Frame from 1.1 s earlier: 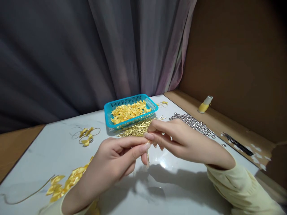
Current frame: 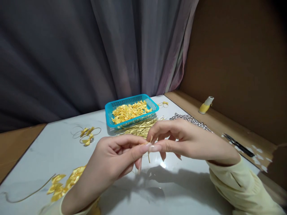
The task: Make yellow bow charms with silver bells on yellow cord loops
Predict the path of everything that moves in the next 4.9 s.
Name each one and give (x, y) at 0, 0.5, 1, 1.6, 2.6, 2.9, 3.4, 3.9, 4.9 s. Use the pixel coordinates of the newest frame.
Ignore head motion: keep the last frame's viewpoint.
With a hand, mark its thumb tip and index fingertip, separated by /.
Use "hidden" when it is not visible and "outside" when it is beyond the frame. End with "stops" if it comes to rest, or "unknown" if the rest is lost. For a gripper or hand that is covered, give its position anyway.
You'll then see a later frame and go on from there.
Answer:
left hand: (150, 144)/(152, 150) (145, 145)/(150, 150) (144, 144)/(148, 144) (139, 144)/(140, 138) (142, 147)/(145, 140) (140, 147)/(142, 140) (139, 148)/(144, 141) (140, 148)/(145, 141) (140, 143)/(146, 146)
right hand: (149, 154)/(150, 149) (147, 153)/(158, 146) (154, 144)/(147, 153) (153, 140)/(149, 145) (152, 143)/(146, 150) (153, 140)/(149, 152) (154, 143)/(153, 157) (154, 144)/(152, 152) (155, 142)/(150, 141)

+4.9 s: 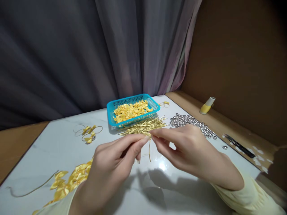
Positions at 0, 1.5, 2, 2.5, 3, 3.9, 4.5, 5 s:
left hand: (143, 141)/(149, 144) (154, 158)/(147, 174) (155, 159)/(155, 172) (155, 147)/(156, 158) (148, 143)/(154, 150) (146, 144)/(152, 143) (144, 142)/(148, 138) (146, 147)/(150, 140)
right hand: (157, 140)/(152, 140) (170, 157)/(170, 162) (172, 156)/(177, 163) (165, 135)/(164, 139) (150, 150)/(154, 142) (158, 138)/(156, 147) (154, 141)/(155, 145) (156, 143)/(160, 152)

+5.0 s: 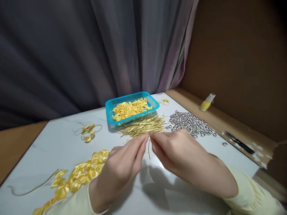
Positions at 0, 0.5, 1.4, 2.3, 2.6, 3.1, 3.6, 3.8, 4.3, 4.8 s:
left hand: (144, 146)/(148, 139) (141, 139)/(144, 137) (134, 136)/(137, 133) (136, 133)/(142, 133) (134, 135)/(139, 133) (135, 137)/(139, 132) (136, 140)/(138, 133) (138, 141)/(139, 134) (136, 139)/(140, 134) (136, 140)/(140, 134)
right hand: (154, 141)/(158, 151) (151, 137)/(150, 147) (146, 139)/(141, 137) (148, 136)/(133, 133) (144, 133)/(138, 141) (141, 131)/(140, 137) (144, 130)/(137, 125) (144, 133)/(133, 135) (146, 134)/(135, 127) (145, 133)/(134, 134)

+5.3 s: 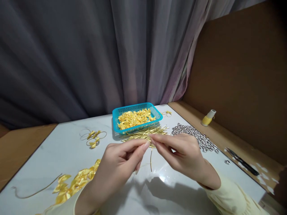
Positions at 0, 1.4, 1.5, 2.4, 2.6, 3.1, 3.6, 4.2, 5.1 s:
left hand: (147, 146)/(155, 145) (141, 165)/(153, 154) (139, 165)/(153, 153) (140, 156)/(149, 148) (142, 150)/(148, 147) (146, 150)/(149, 161) (147, 152)/(152, 164) (150, 156)/(152, 167) (149, 157)/(154, 168)
right hand: (157, 143)/(148, 139) (155, 149)/(151, 155) (156, 150)/(153, 156) (154, 147)/(149, 152) (156, 143)/(149, 147) (155, 148)/(150, 148) (155, 152)/(147, 148) (155, 153)/(153, 154) (152, 152)/(150, 156)

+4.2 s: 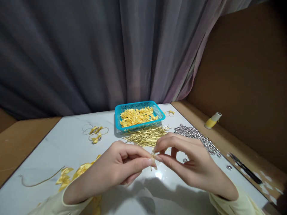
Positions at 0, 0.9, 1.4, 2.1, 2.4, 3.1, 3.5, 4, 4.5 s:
left hand: (153, 160)/(155, 171) (153, 161)/(157, 172) (155, 161)/(157, 174) (157, 164)/(156, 176) (157, 163)/(157, 175) (156, 162)/(156, 174) (158, 165)/(158, 176) (157, 164)/(158, 175) (155, 162)/(156, 172)
right hand: (159, 158)/(157, 159) (156, 157)/(154, 161) (155, 159)/(154, 161) (154, 168)/(159, 159) (155, 164)/(157, 159) (157, 162)/(154, 164) (156, 162)/(155, 161) (156, 161)/(154, 156) (153, 162)/(157, 157)

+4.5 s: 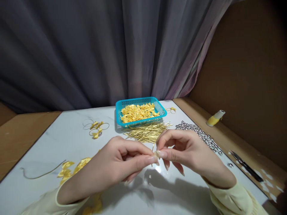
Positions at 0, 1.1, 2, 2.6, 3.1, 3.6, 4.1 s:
gold twist tie with thin cord: (152, 156) (150, 156) (155, 156) (157, 159) (159, 159) (162, 158) (163, 159)
left hand: (157, 159)/(158, 169) (150, 158)/(154, 168) (151, 168)/(159, 165) (153, 161)/(160, 159) (159, 160)/(161, 172) (164, 162)/(163, 175) (162, 154)/(172, 159)
right hand: (156, 159)/(160, 154) (155, 162)/(156, 156) (163, 161)/(163, 157) (166, 148)/(166, 145) (168, 162)/(172, 161) (168, 169)/(173, 174) (170, 155)/(176, 167)

